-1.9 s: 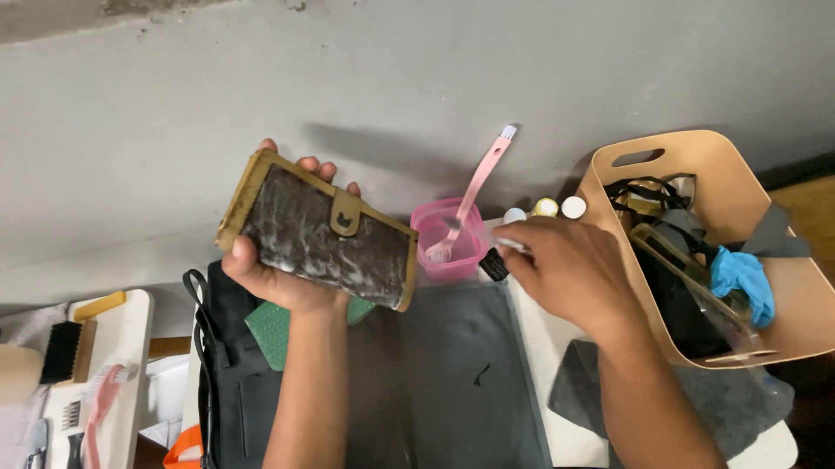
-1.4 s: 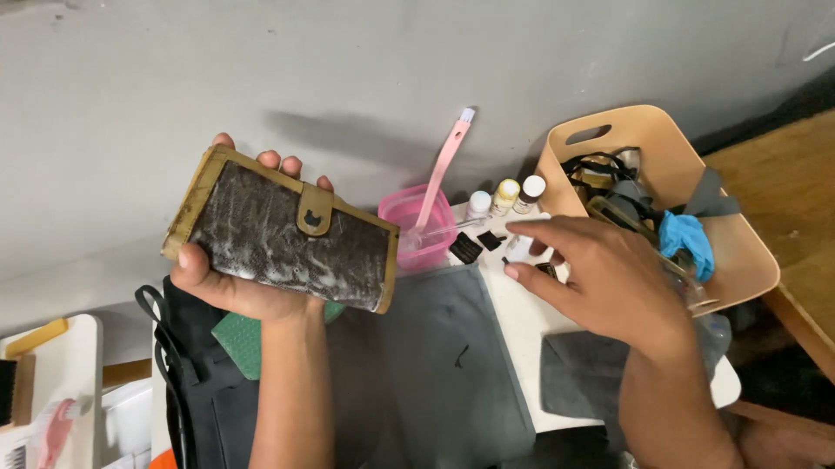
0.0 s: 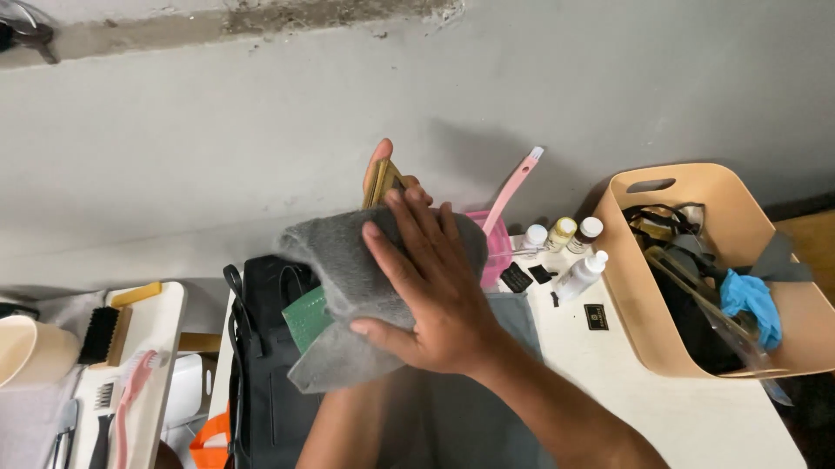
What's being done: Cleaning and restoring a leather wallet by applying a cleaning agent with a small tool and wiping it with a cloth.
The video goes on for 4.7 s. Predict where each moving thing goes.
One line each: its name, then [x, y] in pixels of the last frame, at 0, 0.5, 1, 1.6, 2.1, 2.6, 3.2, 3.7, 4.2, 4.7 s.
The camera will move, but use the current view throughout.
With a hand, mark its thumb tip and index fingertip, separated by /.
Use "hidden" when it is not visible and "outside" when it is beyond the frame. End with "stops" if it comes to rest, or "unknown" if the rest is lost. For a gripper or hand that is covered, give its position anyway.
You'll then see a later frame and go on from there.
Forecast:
brown monogram wallet with tan trim: [384, 186] [361, 222] [377, 238] [411, 206] [370, 229] [342, 230] [394, 245] [392, 219] [401, 245] [421, 245]
gray microfiber cloth: [359, 280] [397, 314] [494, 331] [412, 280] [436, 307] [409, 263] [492, 263] [411, 279] [437, 244] [476, 251]
left hand: [344, 238]/[387, 147] [288, 227]/[342, 151] [299, 224]/[364, 144] [365, 235]/[426, 149] [295, 229]/[358, 143] [279, 250]/[341, 138] [337, 247]/[404, 147] [349, 242]/[399, 150] [361, 260]/[421, 156] [394, 258]/[450, 161]
right hand: [351, 321]/[370, 229] [410, 326]/[381, 284] [546, 310]/[498, 270] [413, 317]/[407, 262] [448, 354]/[406, 311] [442, 298]/[411, 247] [517, 279]/[528, 226] [438, 302]/[405, 263] [459, 272]/[438, 227] [487, 253]/[489, 193]

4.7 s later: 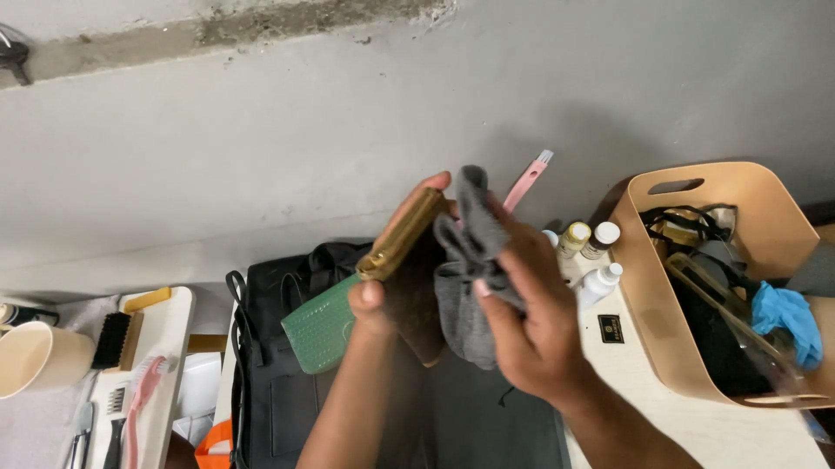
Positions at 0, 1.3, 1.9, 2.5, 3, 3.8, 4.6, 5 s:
brown monogram wallet with tan trim: [408, 271] [361, 266] [369, 258] [391, 191] [373, 206] [368, 231] [347, 237] [345, 243]
gray microfiber cloth: hidden [456, 452] [575, 447] [568, 394] stops
clear toothbrush: [517, 268] [517, 268] [517, 268] [477, 274] [514, 252] [511, 245] [515, 251] [513, 236]
left hand: [377, 288]/[443, 176] [261, 251]/[341, 157] [269, 249]/[298, 175] [353, 202]/[309, 167] [311, 210]/[328, 186] [282, 266]/[313, 163] [248, 284]/[274, 179] [249, 282]/[291, 172]
right hand: [482, 278]/[483, 214] [498, 456]/[460, 457] [558, 341]/[565, 322] [515, 271]/[510, 273] [543, 255]/[527, 251] [538, 245]/[535, 248] [544, 238]/[569, 265] [543, 233]/[574, 264]

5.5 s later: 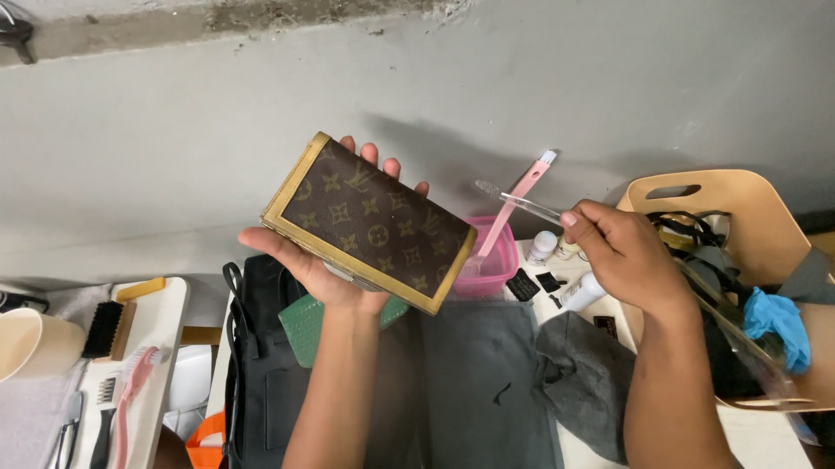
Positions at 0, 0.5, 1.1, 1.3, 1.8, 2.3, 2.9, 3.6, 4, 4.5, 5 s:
brown monogram wallet with tan trim: [369, 223] [413, 238] [441, 243] [439, 247] [451, 247] [458, 244] [455, 260] [441, 253] [443, 246] [443, 249] [449, 255]
clear toothbrush: [535, 208] [465, 232] [438, 270] [445, 252] [448, 269] [440, 279] [478, 230] [473, 238] [449, 288] [455, 283] [470, 258]
left hand: [243, 240]/[346, 149] [302, 230]/[399, 157] [331, 236]/[430, 168] [331, 241]/[436, 171] [341, 250]/[449, 176] [352, 259]/[454, 176] [341, 249]/[451, 179] [327, 253]/[428, 175] [327, 246]/[428, 172] [326, 250]/[427, 173] [334, 250]/[444, 173]
right hand: [568, 216]/[577, 249] [516, 257]/[493, 236] [481, 289]/[469, 273] [486, 282]/[477, 263] [483, 292]/[476, 278] [483, 300]/[475, 282] [511, 257]/[509, 240] [508, 266]/[505, 248] [485, 303]/[481, 290] [491, 297]/[485, 286] [505, 274]/[503, 262]

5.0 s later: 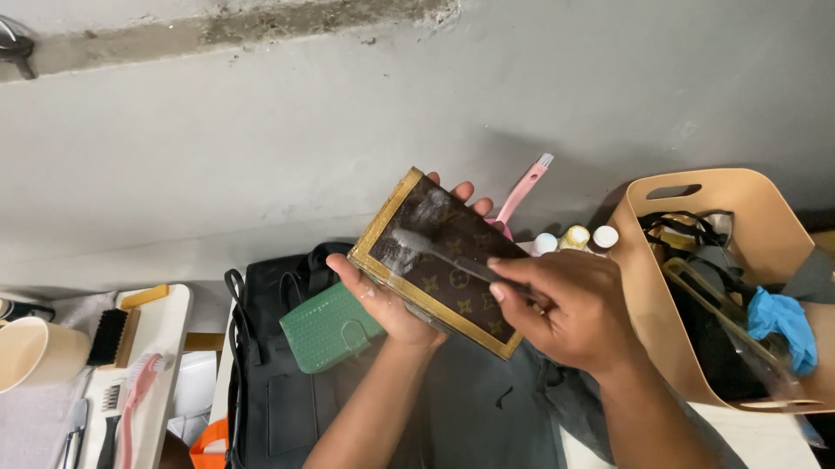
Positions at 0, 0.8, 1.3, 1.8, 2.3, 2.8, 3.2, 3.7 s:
brown monogram wallet with tan trim: [441, 262] [457, 272] [457, 268] [451, 263] [453, 268] [458, 267] [468, 276] [454, 271]
clear toothbrush: [463, 263] [486, 234] [458, 273] [443, 281] [455, 260] [471, 293] [481, 280] [482, 305]
left hand: [327, 259]/[434, 181] [349, 274]/[453, 194] [353, 269]/[456, 190] [343, 262]/[447, 186] [352, 254]/[454, 188] [351, 245]/[456, 188] [360, 228]/[471, 198] [346, 226]/[457, 192]
right hand: [498, 279]/[496, 267] [517, 263]/[517, 243] [491, 292]/[486, 275] [482, 295]/[477, 282] [492, 275]/[489, 265] [503, 297]/[502, 288] [512, 289]/[510, 276] [514, 309]/[507, 297]

